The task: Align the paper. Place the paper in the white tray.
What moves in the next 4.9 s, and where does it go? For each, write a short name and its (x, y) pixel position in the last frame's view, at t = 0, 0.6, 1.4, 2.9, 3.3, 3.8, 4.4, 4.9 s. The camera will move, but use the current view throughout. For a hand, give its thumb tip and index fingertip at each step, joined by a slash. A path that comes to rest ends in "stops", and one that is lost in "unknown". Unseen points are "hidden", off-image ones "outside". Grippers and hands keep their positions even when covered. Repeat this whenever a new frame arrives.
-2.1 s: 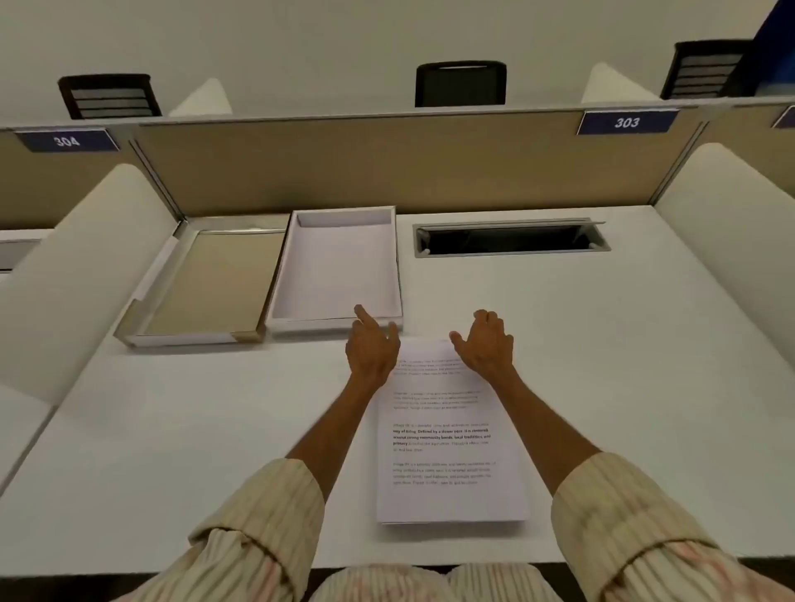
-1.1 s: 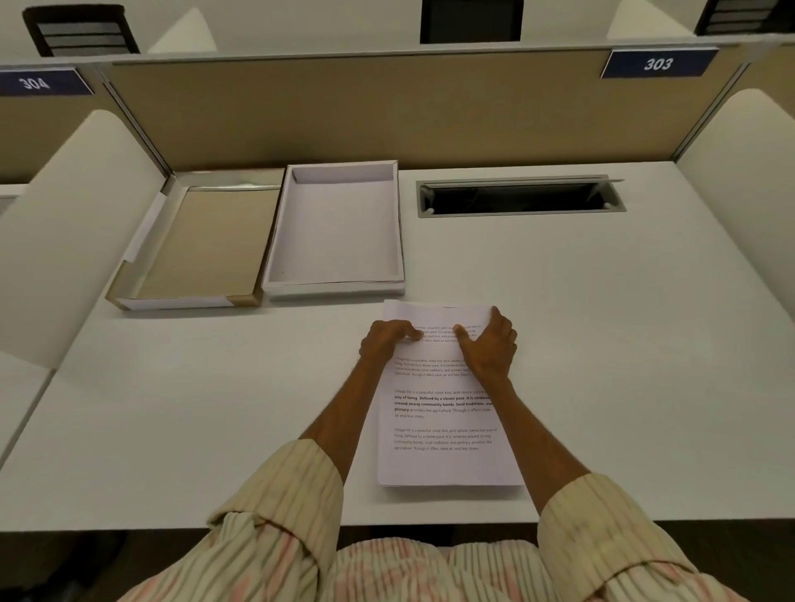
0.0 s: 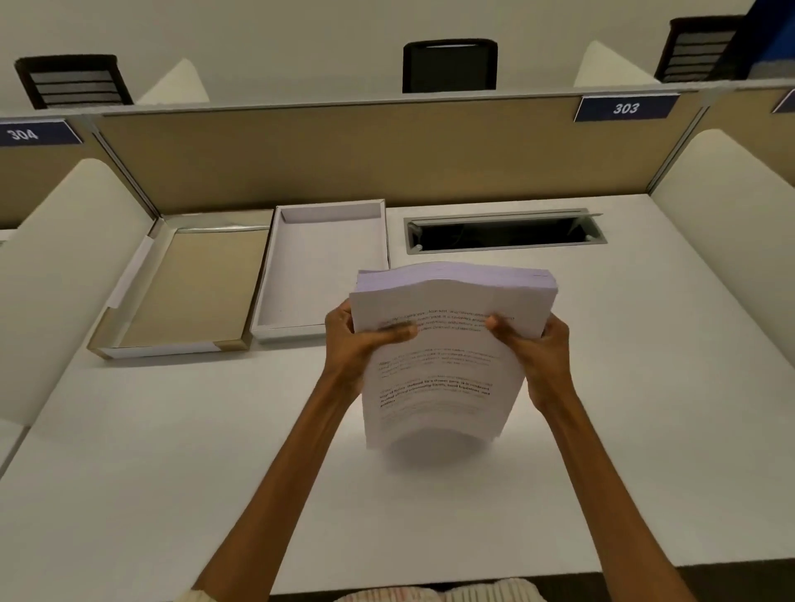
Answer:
stack of printed paper: (443, 357) (456, 355) (447, 359) (309, 231) (312, 240) (311, 239) (303, 239) (287, 243)
left hand: (410, 329)/(397, 298) (406, 284)/(389, 288) (416, 378)/(397, 347) (301, 255)/(292, 253) (303, 267)/(291, 266) (298, 264)/(284, 267) (294, 268)/(283, 274) (272, 267)/(265, 272)
right hand: (489, 318)/(495, 300) (534, 297)/(510, 304) (464, 375)/(477, 349) (347, 240)/(354, 242) (349, 251)/(356, 257) (351, 250)/(369, 255) (350, 261)/(368, 254) (331, 251)/(351, 241)

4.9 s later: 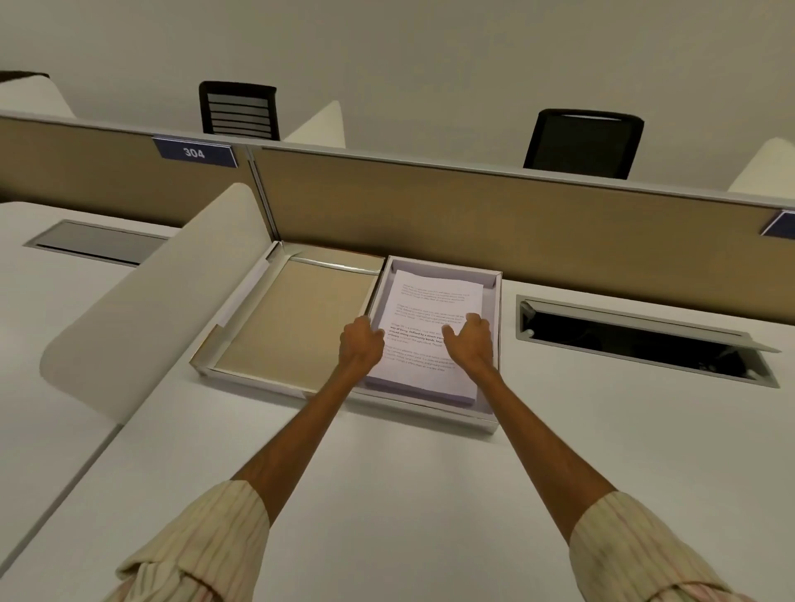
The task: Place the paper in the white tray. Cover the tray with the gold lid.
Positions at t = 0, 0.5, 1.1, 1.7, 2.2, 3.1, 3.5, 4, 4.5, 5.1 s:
stack of printed paper: (425, 335) (394, 342) (394, 342) (394, 342) (394, 342) (394, 342) (394, 342) hidden hidden hidden
gold box lid: (298, 319) (298, 319) (300, 317) (296, 292) (344, 267) (388, 275) (423, 304) (428, 333) (436, 335) (433, 343)
left hand: (380, 329)/(371, 330) (273, 363)/(246, 355) (271, 378)/(251, 380) (285, 360)/(244, 348) (336, 355)/(299, 321) (335, 342)/(335, 364) (360, 349)/(341, 369) (369, 382)/(341, 389) (383, 383)/(353, 395) (376, 384)/(338, 383)
right hand: (444, 325)/(466, 317) (328, 355)/(346, 330) (316, 392)/(319, 387) (310, 361)/(320, 348) (328, 231)/(314, 250) (409, 262)/(422, 259) (472, 306)/(476, 321) (487, 355)/(501, 364) (500, 361)/(502, 384) (484, 379)/(492, 402)

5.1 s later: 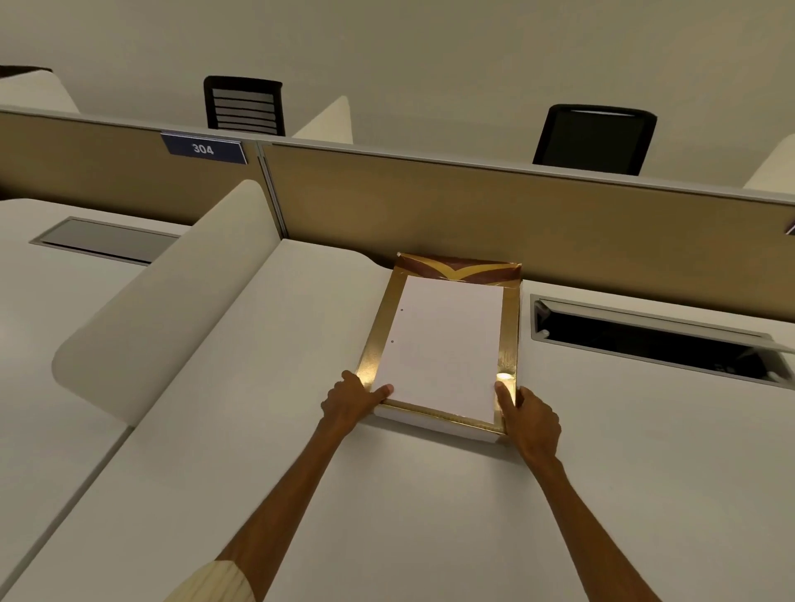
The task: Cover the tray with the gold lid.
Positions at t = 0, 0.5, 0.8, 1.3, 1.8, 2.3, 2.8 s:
left hand: (391, 387)/(351, 385) (394, 386)/(356, 358) (388, 326)/(381, 332) (393, 271)/(386, 289) (387, 275)/(376, 290) (403, 266)/(397, 269) (422, 279)/(408, 262)
right hand: (502, 382)/(509, 405) (506, 385)/(520, 382) (513, 329)/(521, 336) (521, 279)/(520, 297) (518, 284)/(521, 299) (504, 284)/(511, 283) (498, 284)/(513, 275)

